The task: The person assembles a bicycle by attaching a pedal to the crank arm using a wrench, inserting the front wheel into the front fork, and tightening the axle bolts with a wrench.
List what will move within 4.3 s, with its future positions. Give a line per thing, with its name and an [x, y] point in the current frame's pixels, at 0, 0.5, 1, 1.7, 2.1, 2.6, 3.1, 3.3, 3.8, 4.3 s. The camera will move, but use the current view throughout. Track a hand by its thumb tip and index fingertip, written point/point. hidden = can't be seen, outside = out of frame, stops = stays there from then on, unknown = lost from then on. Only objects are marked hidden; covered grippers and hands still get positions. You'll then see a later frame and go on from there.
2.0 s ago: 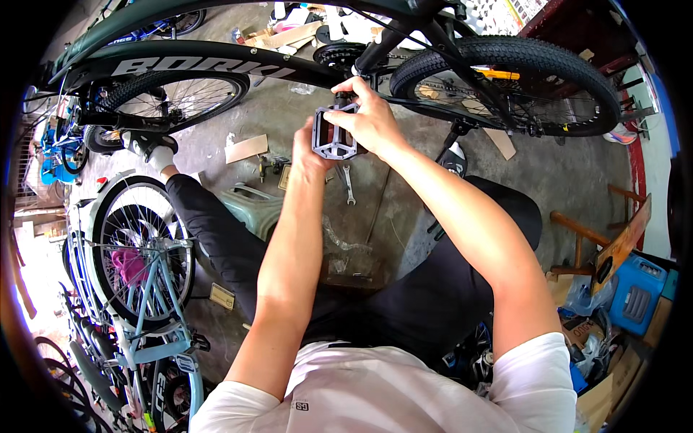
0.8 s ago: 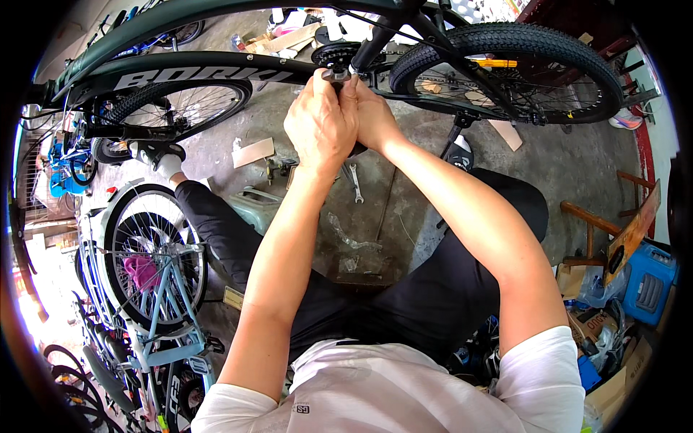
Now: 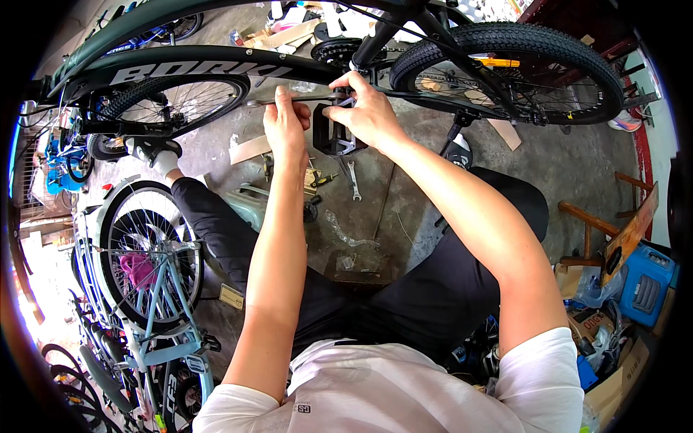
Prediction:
black pedal with yellow reflectors: [335, 131] [335, 130] [333, 130] [327, 132] [339, 133] [357, 143] [347, 140] stops
dark open-end wrench: [298, 102] [310, 107] [307, 117] [303, 128] [301, 87] [328, 86] [308, 89] stops
left hand: [278, 87]/[294, 98] [295, 97]/[310, 103] [322, 108]/[340, 100] [293, 124]/[312, 115] [295, 73]/[292, 83] [345, 80]/[329, 88] [317, 77]/[308, 87] [317, 78]/[309, 88] [317, 78]/[309, 88] [308, 79]/[305, 90]

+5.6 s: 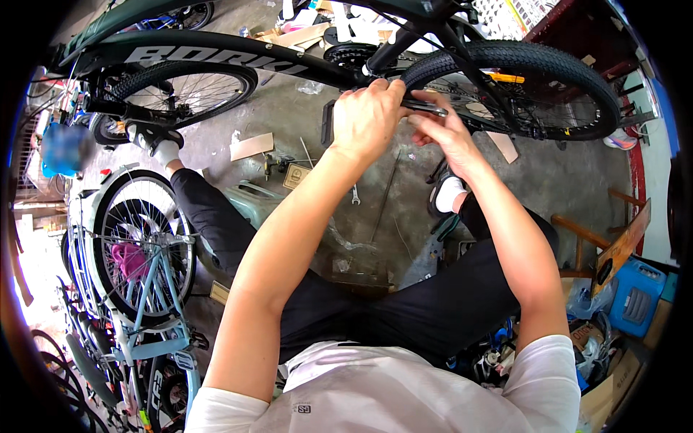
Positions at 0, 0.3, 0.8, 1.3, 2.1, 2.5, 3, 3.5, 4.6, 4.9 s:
black BORKI bicycle: [328, 74] [328, 74] [328, 74] [328, 74] [328, 74] [328, 74] [328, 74] [328, 74] [300, 62] [305, 58]
dark open-end wrench: [418, 106] [412, 106] [392, 113] [323, 102] [410, 107] [321, 103] [301, 114] [281, 126] stops
left hand: [408, 109]/[391, 98] [406, 124]/[393, 107] [357, 223]/[353, 226] [337, 230]/[341, 221] [353, 224]/[350, 229] [336, 227]/[337, 222] [351, 221]/[348, 227] [372, 145]/[371, 141] [294, 150]/[291, 140] [297, 144]/[292, 133]
right hand: [412, 120]/[409, 105] [424, 116]/[419, 101] [393, 124]/[395, 116] [290, 101]/[292, 106] [437, 112]/[425, 114] [309, 107]/[294, 103] [436, 92]/[424, 92] [425, 128]/[420, 130] [310, 86]/[314, 51] [308, 82]/[315, 61]

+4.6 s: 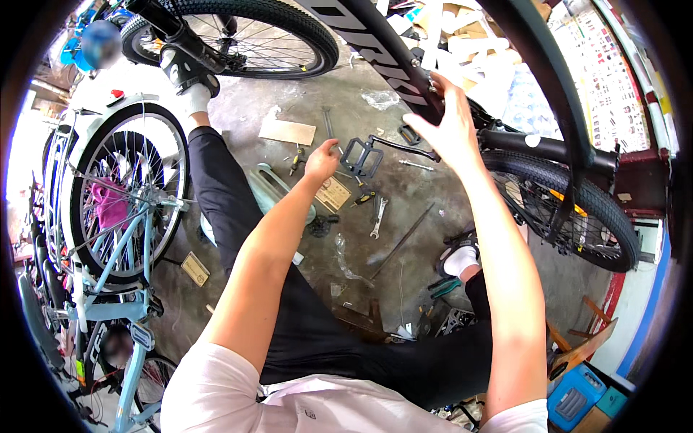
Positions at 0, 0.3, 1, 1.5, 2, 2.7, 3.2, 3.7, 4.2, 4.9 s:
black BORKI bicycle: [406, 81] [408, 76] [402, 77] [406, 81] [421, 102] stops
black pedal with yellow reflectors: [361, 158] [361, 158] [361, 158] [361, 158] [361, 158] [356, 153] [437, 190] [419, 181] [417, 174] [418, 174]
dark open-end wrench: [329, 124] [329, 124] [336, 140] [342, 139] [316, 163] [306, 158] [311, 172] [336, 212] [333, 218] [332, 223]
left hand: [336, 156]/[336, 143] [341, 151]/[339, 135] [335, 169]/[336, 156] [339, 154]/[333, 155] [326, 166]/[326, 167] [314, 157]/[314, 162] [320, 181]/[314, 187] [340, 206]/[340, 210] [341, 219]/[340, 224] [338, 223]/[336, 227]
right hand: [412, 118]/[436, 84] [407, 108]/[421, 89] [403, 108]/[418, 91] [409, 110]/[426, 92] [402, 166]/[423, 153] [357, 160]/[362, 160] [430, 212]/[432, 211] [450, 179]/[456, 164] [426, 181]/[413, 182] [438, 165]/[415, 175]

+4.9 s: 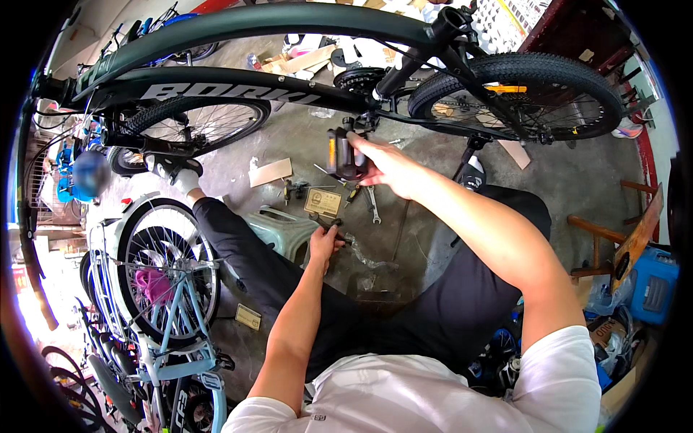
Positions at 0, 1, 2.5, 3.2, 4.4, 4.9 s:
dark open-end wrench: [329, 229] [345, 244] [348, 240] [345, 242] [365, 235] [351, 239]
left hand: [334, 227]/[336, 231] [349, 234]/[351, 238] [354, 238]/[355, 242] [354, 242]/[354, 248] [368, 237]/[368, 235] [361, 244]/[356, 242]
right hand: [350, 136]/[347, 155] [371, 121]/[372, 130] [375, 114]/[374, 128] [354, 125]/[359, 143] [406, 187]/[408, 173] [408, 196]/[408, 180]

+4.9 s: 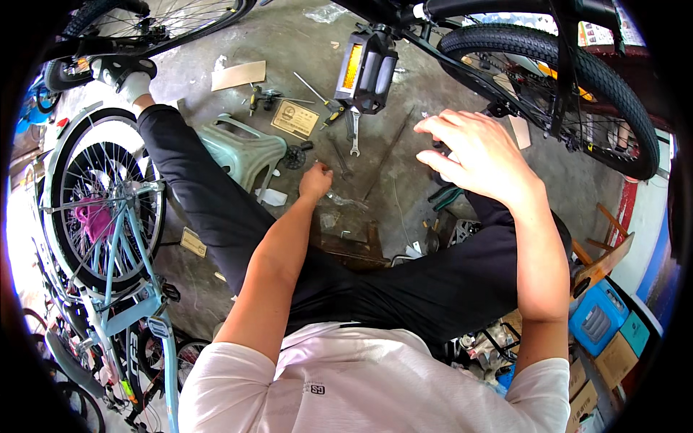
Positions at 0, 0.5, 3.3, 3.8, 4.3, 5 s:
black BORKI bicycle: [384, 13] [384, 13] hidden hidden [530, 44] [535, 32]
dark open-end wrench: [322, 167] hidden [337, 156] [332, 144] [332, 144] [163, 2]
left hand: [330, 172]/[324, 168] [342, 146]/[335, 133] unknown
right hand: [428, 153]/[432, 131] [430, 87]/[428, 66] unknown

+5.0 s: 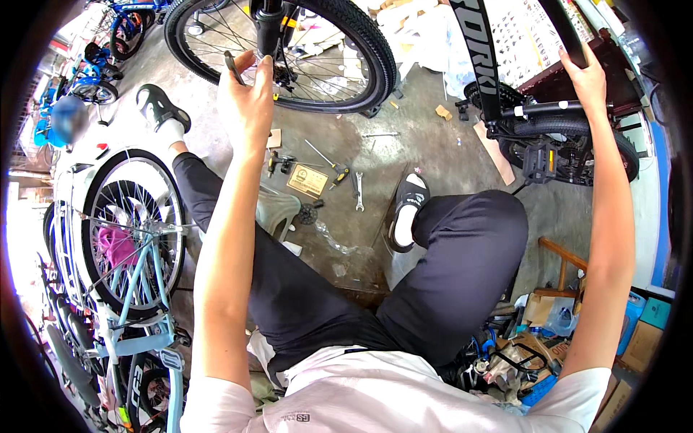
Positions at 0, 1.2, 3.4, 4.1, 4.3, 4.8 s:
black BORKI bicycle: [484, 76] [481, 64] [482, 88] [490, 57] [495, 64] [531, 97]
dark open-end wrench: [233, 67] hidden hidden hidden [359, 176] [359, 176]
left hand: [267, 62]/[249, 56] outside outside outside outside outside
right hand: [561, 52]/[574, 39] [533, 79]/[563, 65] [451, 208]/[458, 204] [343, 48]/[363, 17] [365, 63]/[387, 39] [390, 40]/[410, 19]

